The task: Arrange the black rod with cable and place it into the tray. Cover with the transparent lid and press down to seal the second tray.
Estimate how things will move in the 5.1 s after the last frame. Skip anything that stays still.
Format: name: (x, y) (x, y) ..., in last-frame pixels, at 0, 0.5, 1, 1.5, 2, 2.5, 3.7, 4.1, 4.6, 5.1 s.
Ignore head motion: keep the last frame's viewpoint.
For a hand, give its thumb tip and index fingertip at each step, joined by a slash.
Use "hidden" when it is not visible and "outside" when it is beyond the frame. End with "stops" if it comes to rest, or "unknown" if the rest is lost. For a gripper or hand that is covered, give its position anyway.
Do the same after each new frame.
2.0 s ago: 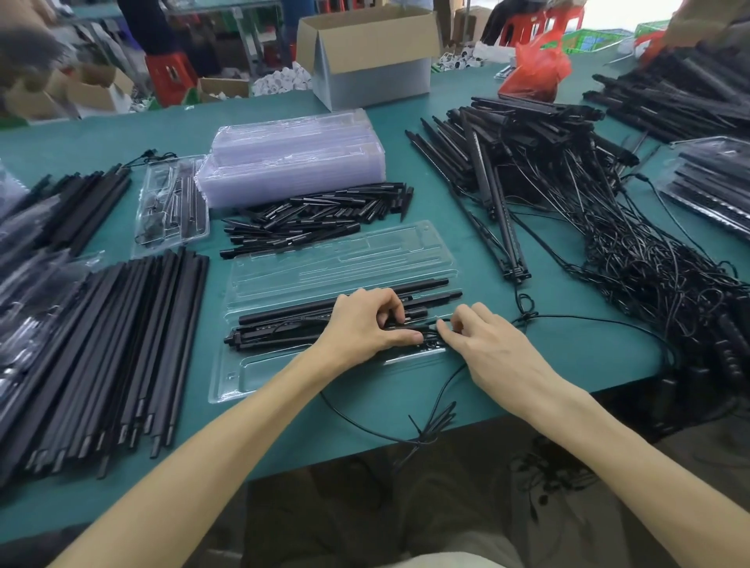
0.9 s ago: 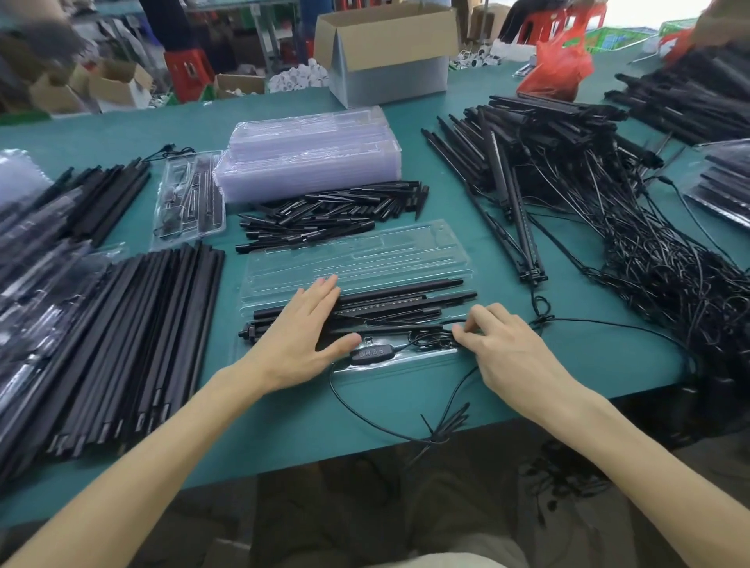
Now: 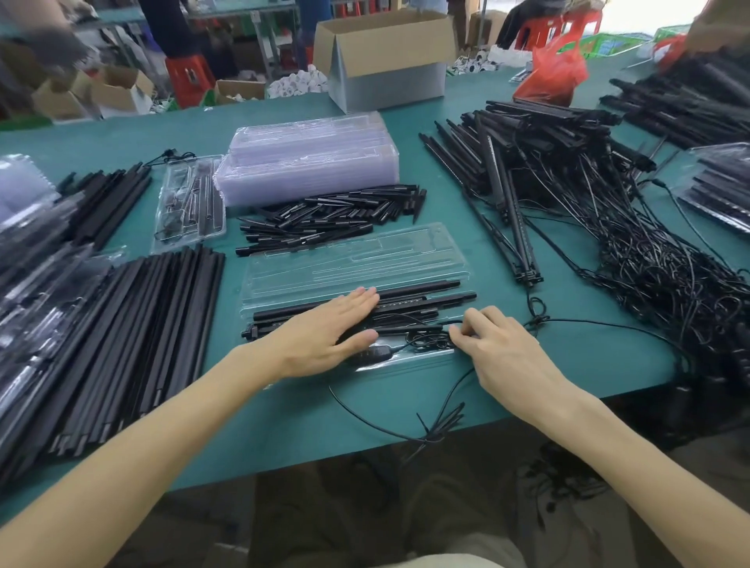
clear plastic tray with hinged lid: (360, 310) (360, 310) (360, 310) (360, 310) (360, 305) (359, 295) hidden hidden (351, 321) (345, 317)
black rod with USB cable: (355, 327) (355, 323) (354, 322) (354, 323) (352, 318) (352, 321) hidden hidden (346, 324) (341, 321)
left hand: (374, 333)/(377, 293) (411, 349)/(433, 309) (408, 342)/(439, 322) (409, 343)/(439, 324) (415, 357)/(440, 323) (415, 355)/(440, 324) unknown
right hand: (488, 354)/(462, 335) (487, 354)/(464, 337) (482, 351)/(459, 331) (446, 253)/(435, 242) (372, 240)/(386, 233) (369, 204)/(385, 202) unknown

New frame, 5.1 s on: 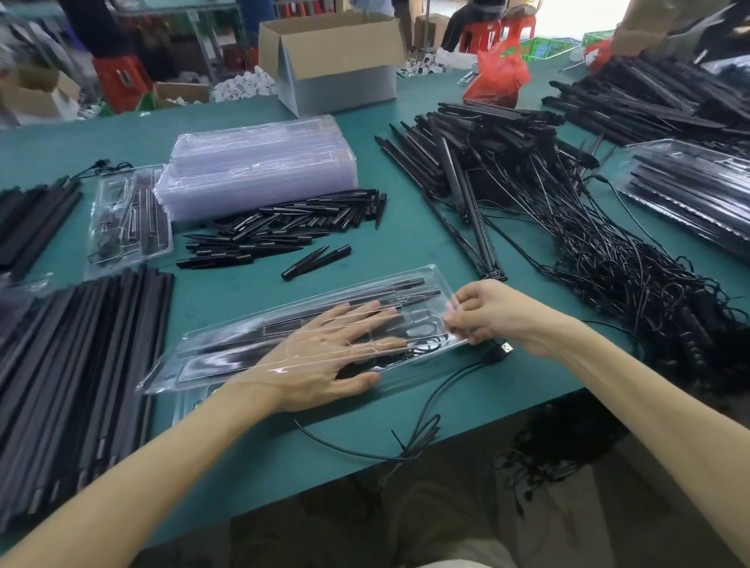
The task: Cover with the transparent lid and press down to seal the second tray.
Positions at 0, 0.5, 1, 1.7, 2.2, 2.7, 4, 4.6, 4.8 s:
left hand: (388, 369)/(418, 336) (379, 368)/(402, 334) (366, 364)/(394, 331) (346, 375)/(355, 321) (326, 411)/(355, 390) (433, 342)/(433, 329) (438, 328)/(431, 336) (434, 349)/(430, 313) (429, 352)/(425, 306)

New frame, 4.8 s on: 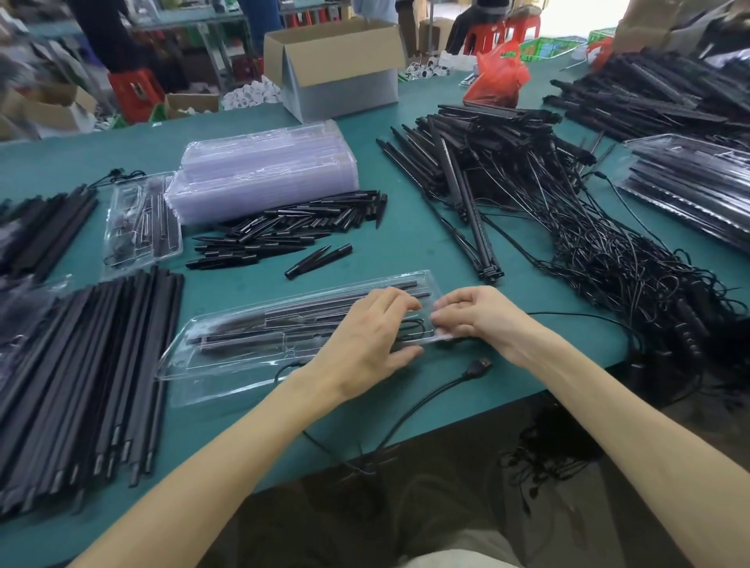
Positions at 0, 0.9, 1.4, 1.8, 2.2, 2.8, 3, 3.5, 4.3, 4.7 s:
left hand: (423, 346)/(419, 301) (325, 359)/(320, 342) (320, 369)/(316, 345) (302, 363)/(306, 347) (298, 353)/(304, 344) (282, 340)/(278, 311) (269, 333)/(267, 310) (278, 390)/(270, 326) (225, 392)/(221, 397) (286, 377)/(276, 330)
right hand: (432, 320)/(433, 313) (404, 315)/(404, 290) (348, 381)/(354, 336) (353, 350)/(357, 337) (342, 353)/(348, 341) (342, 338)/(341, 335) (340, 339)/(341, 336) (338, 351)/(338, 335) (323, 350)/(335, 337) (324, 341)/(336, 333)

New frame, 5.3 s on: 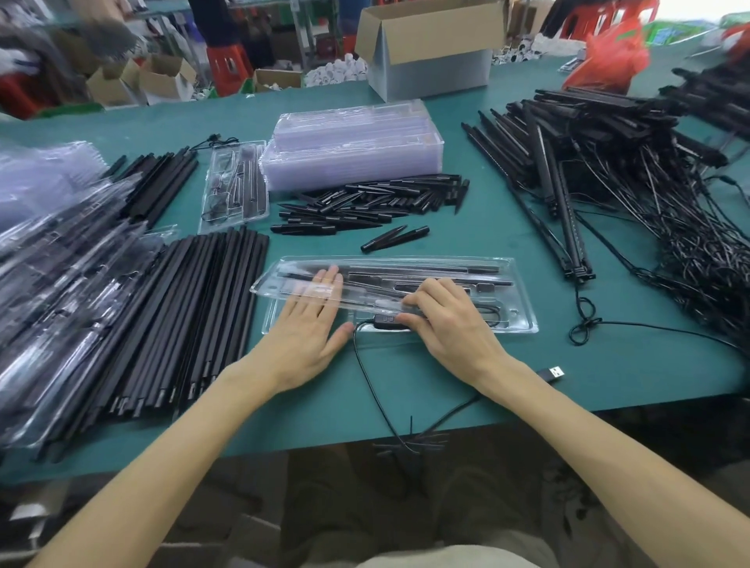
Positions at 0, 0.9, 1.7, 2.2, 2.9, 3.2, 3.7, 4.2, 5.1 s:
left hand: (351, 325)/(338, 274) (354, 307)/(349, 279) (351, 309)/(360, 284) (350, 323)/(348, 289) (376, 307)/(368, 266) (376, 305)/(365, 268) (389, 335)/(387, 284) (381, 305)/(369, 313) (343, 302)/(368, 299)
right hand: (402, 314)/(410, 306) (403, 309)/(412, 304) (402, 310)/(411, 304) (397, 319)/(408, 310) (402, 333)/(408, 310) (404, 338)/(408, 307) (408, 335)/(407, 307) (423, 311)/(416, 305) (434, 290)/(425, 294)

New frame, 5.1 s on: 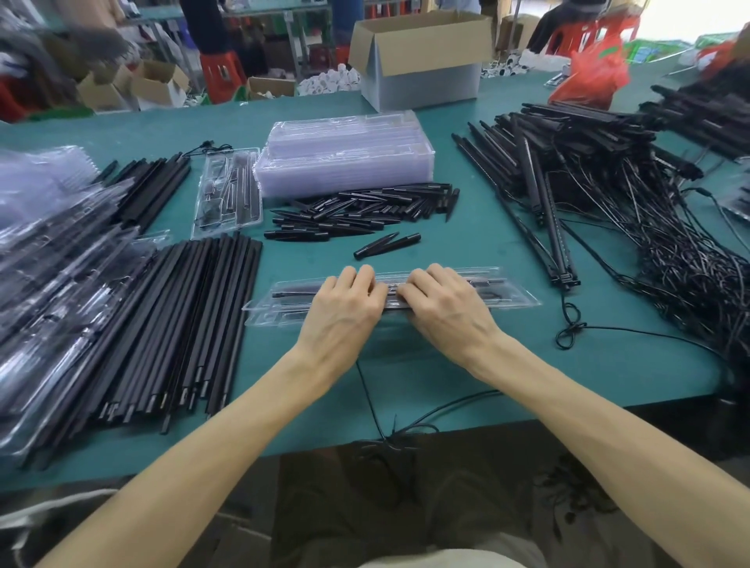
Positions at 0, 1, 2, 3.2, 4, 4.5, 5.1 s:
clear plastic tray with hinged lid: (391, 295) (395, 307) stops
black rod with USB cable: (389, 295) (391, 308) stops
left hand: (338, 308)/(363, 306) (356, 329)/(374, 326) (381, 323)/(377, 316) (380, 323)/(378, 313) (384, 323)/(379, 316) (386, 309)/(376, 309) (383, 309)/(375, 308)
right hand: (427, 297)/(418, 301) (425, 308)/(427, 312) (421, 314)/(424, 305) (418, 312)/(424, 305) (420, 312)/(426, 308) (421, 316)/(423, 301) (416, 306)/(422, 302)

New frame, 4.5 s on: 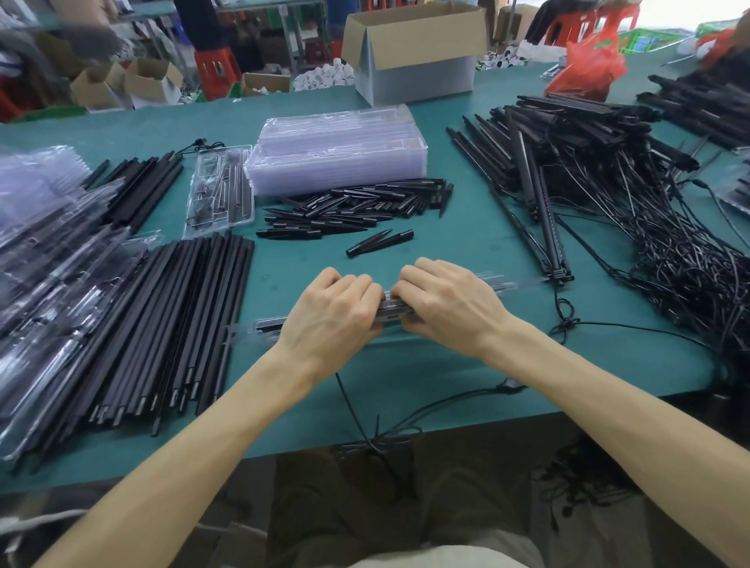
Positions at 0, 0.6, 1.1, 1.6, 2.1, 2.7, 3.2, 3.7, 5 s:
left hand: (375, 308)/(364, 308) (372, 308)/(364, 307) (375, 296)/(361, 295) (362, 301)/(363, 303) (362, 309)/(357, 298) (367, 304)/(361, 305) (358, 306)/(360, 314) (367, 357)/(363, 327) (376, 363)/(366, 336)
right hand: (410, 315)/(413, 300) (405, 305)/(411, 300) (400, 294)/(403, 289) (406, 304)/(405, 293) (404, 300)/(405, 291) (405, 304)/(409, 295) (416, 296)/(409, 305) (402, 359)/(394, 328) (395, 350)/(397, 332)

